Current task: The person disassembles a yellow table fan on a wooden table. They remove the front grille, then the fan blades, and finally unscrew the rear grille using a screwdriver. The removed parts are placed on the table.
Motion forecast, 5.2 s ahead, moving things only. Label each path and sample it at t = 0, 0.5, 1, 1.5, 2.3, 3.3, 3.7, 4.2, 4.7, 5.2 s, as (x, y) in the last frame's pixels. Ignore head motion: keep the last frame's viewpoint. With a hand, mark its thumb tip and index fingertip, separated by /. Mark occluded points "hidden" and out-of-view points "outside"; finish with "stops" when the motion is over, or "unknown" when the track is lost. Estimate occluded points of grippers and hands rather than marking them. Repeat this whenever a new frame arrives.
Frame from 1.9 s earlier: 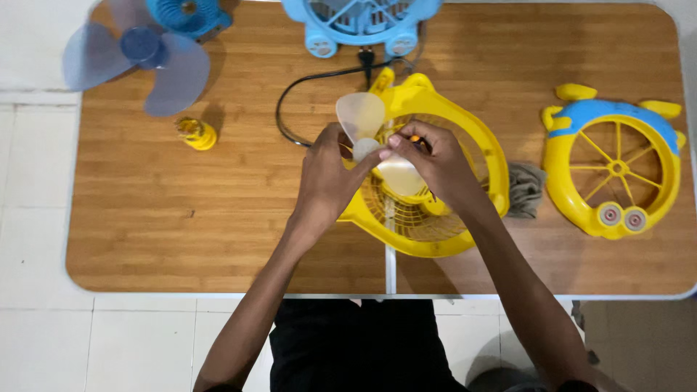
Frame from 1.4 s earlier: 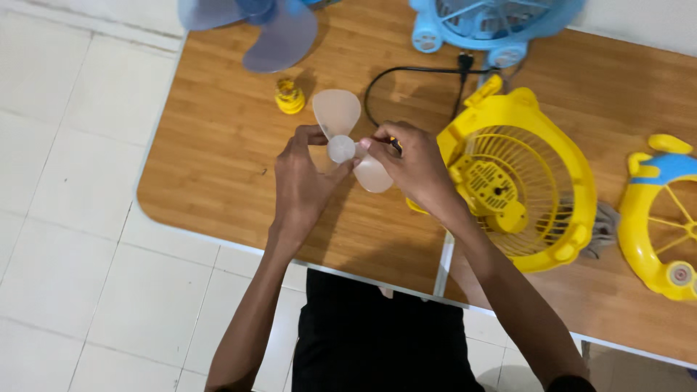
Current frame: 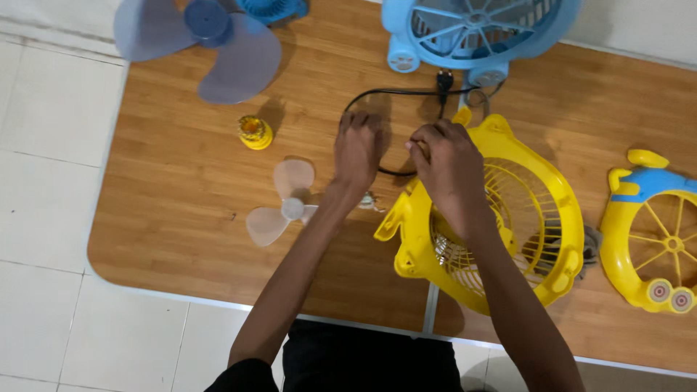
yellow fan rear grille housing: (490, 216) (495, 208) (485, 206) (485, 206) (485, 206) (507, 174) (509, 173) (498, 173) stops
small dark screw: hidden hidden hidden hidden hidden (552, 279) hidden hidden hidden (510, 266)
left hand: (378, 134)/(378, 125) (383, 137)/(384, 132) (285, 184)/(279, 173) (244, 218)/(240, 208) (332, 214)/(326, 201) (501, 258)/(520, 253) (522, 263)/(527, 252) (487, 269)/(491, 262) (438, 256)/(449, 248) (495, 269)/(499, 259)
right hand: (410, 145)/(418, 143) (412, 141)/(417, 134) (308, 187)/(311, 181) (268, 214)/(273, 211) (356, 195)/(359, 186) (589, 250)/(595, 250) (528, 272)/(538, 266) (526, 265)/(528, 262) (518, 266)/(520, 260) (511, 265)/(513, 258)

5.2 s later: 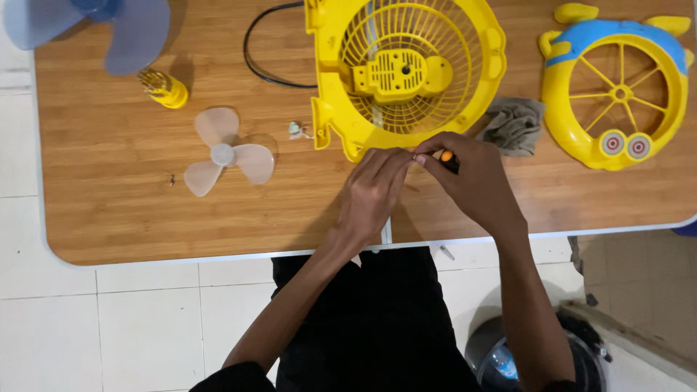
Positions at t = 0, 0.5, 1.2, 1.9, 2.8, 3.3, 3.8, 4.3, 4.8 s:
yellow fan rear grille housing: (405, 68) (405, 68) (405, 68) (405, 68) (405, 94) (396, 125) (390, 162) (385, 165) (381, 174)
orange and black screwdriver: (448, 159) (339, 146) (199, 180) (173, 177) (397, 99) (401, 128) (395, 166) (421, 147) (424, 138)
small dark screw: (414, 157) (289, 153) hidden hidden hidden hidden hidden hidden hidden
left hand: (408, 167)/(408, 155) (296, 161)/(291, 152) (152, 202)/(148, 195) (147, 203)/(141, 199) (324, 133)/(295, 89) (312, 152)/(301, 107) (310, 168)/(300, 130) (357, 188)/(367, 141) (369, 194)/(376, 146)
right hand: (419, 158)/(421, 151) (302, 155)/(306, 145) (177, 190)/(176, 183) (148, 191)/(148, 184) (379, 102)/(387, 91) (388, 133)/(393, 128) (381, 176)/(389, 170) (398, 148)/(401, 143) (422, 132)/(415, 115)

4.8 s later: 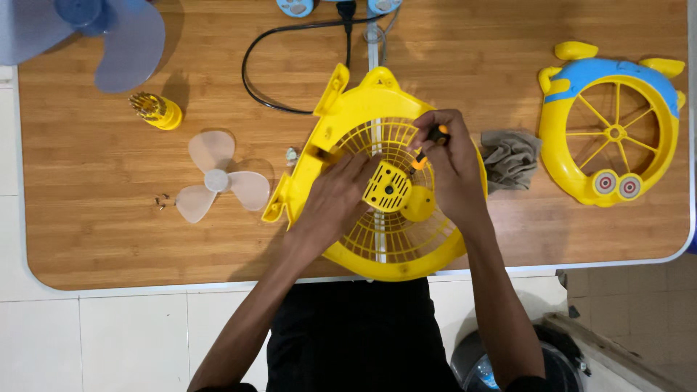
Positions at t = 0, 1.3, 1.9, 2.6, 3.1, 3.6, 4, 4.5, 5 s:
yellow fan rear grille housing: (383, 180) (381, 172) (382, 170) (382, 166) (387, 166) stops
orange and black screwdriver: (429, 148) (450, 176) (451, 174) (436, 179) (442, 188) (436, 187) stops
left hand: (371, 202)/(379, 154) (358, 202)/(381, 155) (369, 203)/(378, 152) (408, 197)/(412, 157) (441, 201)/(447, 172) (434, 201)/(423, 170) (437, 203)/(424, 160) (437, 202)/(443, 176) (440, 199)/(432, 187)
right hand: (426, 142)/(420, 125) (438, 176)/(447, 169) (440, 172)/(450, 164) (426, 186)/(443, 168) (432, 197)/(446, 177) (428, 198)/(433, 170) (429, 197)/(435, 169) (427, 201)/(438, 180) (432, 201)/(455, 174)

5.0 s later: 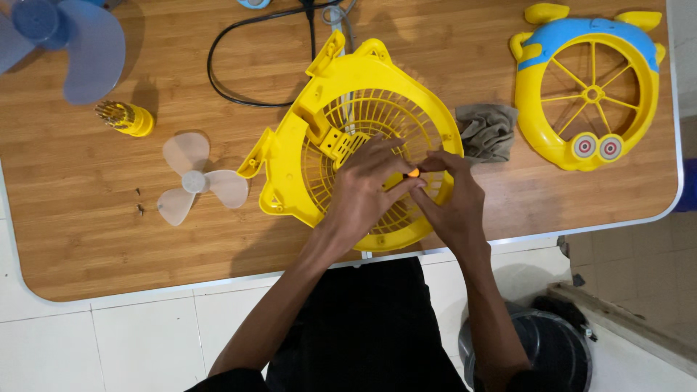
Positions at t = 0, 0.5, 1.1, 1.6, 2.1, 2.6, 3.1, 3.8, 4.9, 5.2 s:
orange and black screwdriver: (412, 173) hidden hidden (410, 186) (411, 194) hidden hidden (419, 195) (419, 187) (420, 177)
left hand: (420, 183)/(410, 172) (421, 190)/(427, 170) (427, 197)/(435, 184) (431, 196)/(414, 176) (423, 207)/(417, 189) (419, 205)/(432, 189) (414, 201)/(427, 185) (427, 202)/(429, 187) (431, 197)/(424, 180) (379, 185)/(400, 152)
right hand: (415, 186)/(435, 156) (417, 189)/(436, 161) (415, 197)/(441, 155) (408, 196)/(434, 157) (407, 205)/(423, 161) (410, 211)/(426, 161) (411, 203)/(429, 166) (411, 208)/(437, 167) (413, 204)/(440, 159) (416, 187)/(427, 163)

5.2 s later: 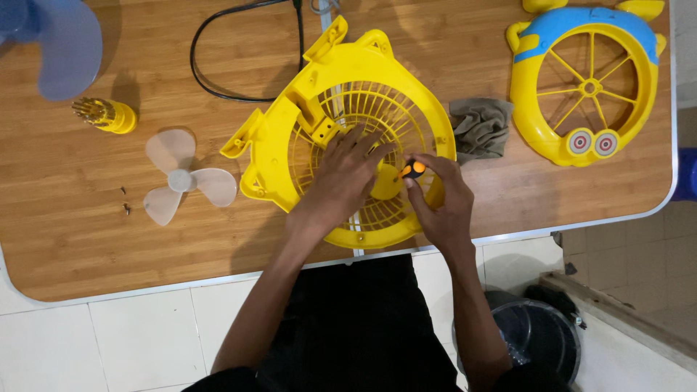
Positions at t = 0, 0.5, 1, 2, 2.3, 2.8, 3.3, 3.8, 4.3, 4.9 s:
yellow fan rear grille housing: (355, 143) (345, 133) (347, 126) (345, 122) (345, 122) (348, 141) stops
orange and black screwdriver: (413, 170) (404, 133) (422, 113) (437, 114) (434, 117) (280, 145) (154, 214) (150, 216) (153, 201) (294, 127)
small dark screw: (395, 180) (395, 180) hidden hidden hidden (107, 205) hidden hidden hidden hidden
left hand: (371, 178)/(392, 144) (370, 167)/(374, 130) (386, 150)/(396, 136) (401, 152)/(395, 139) (393, 132)/(391, 121) (238, 158)/(230, 151) (125, 230)/(115, 224) (143, 234)/(131, 227) (135, 225)/(125, 220) (236, 151)/(225, 136)
right hand: (408, 181)/(419, 156) (402, 146)/(404, 114) (422, 125)/(437, 90) (436, 122)/(460, 91) (435, 125)/(462, 95) (291, 153)/(310, 128) (167, 220)/(163, 198) (160, 219)/(153, 199) (165, 207)/(160, 183) (298, 135)/(303, 105)

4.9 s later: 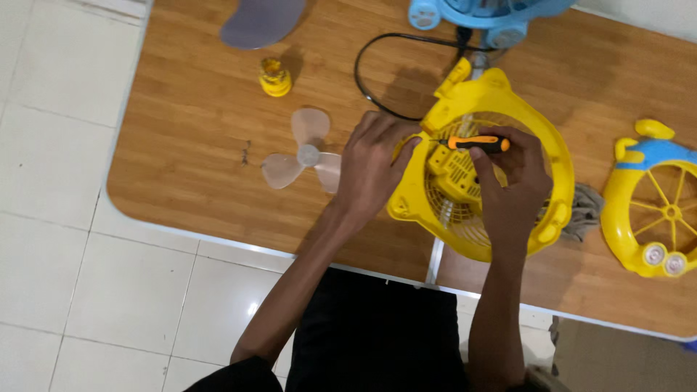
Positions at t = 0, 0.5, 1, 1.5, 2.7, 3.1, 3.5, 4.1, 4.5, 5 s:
yellow fan rear grille housing: (485, 169) (474, 177) (469, 185) (467, 185) (470, 179) (470, 177) (469, 181) (465, 182) (466, 186) (461, 188)
orange and black screwdriver: (475, 143) (521, 157) (517, 160) (496, 172) (518, 164) (508, 163) (510, 164) (512, 166) (508, 160) (501, 161)
left hand: (414, 143)/(415, 128) (466, 141)/(475, 130) (454, 194)/(485, 150) (452, 203)/(474, 165) (510, 170)/(532, 154) (521, 173)/(529, 154) (505, 169)/(536, 143) (508, 169)/(522, 155) (511, 171)/(539, 132) (506, 175)/(521, 150)
right hand: (474, 151)/(496, 129) (514, 164)/(534, 145) (507, 167)/(524, 147) (486, 182)/(494, 160) (501, 172)/(509, 161) (497, 169)/(509, 149) (494, 171)/(510, 149) (494, 173)/(501, 156) (492, 177)/(502, 152) (488, 180)/(496, 157)

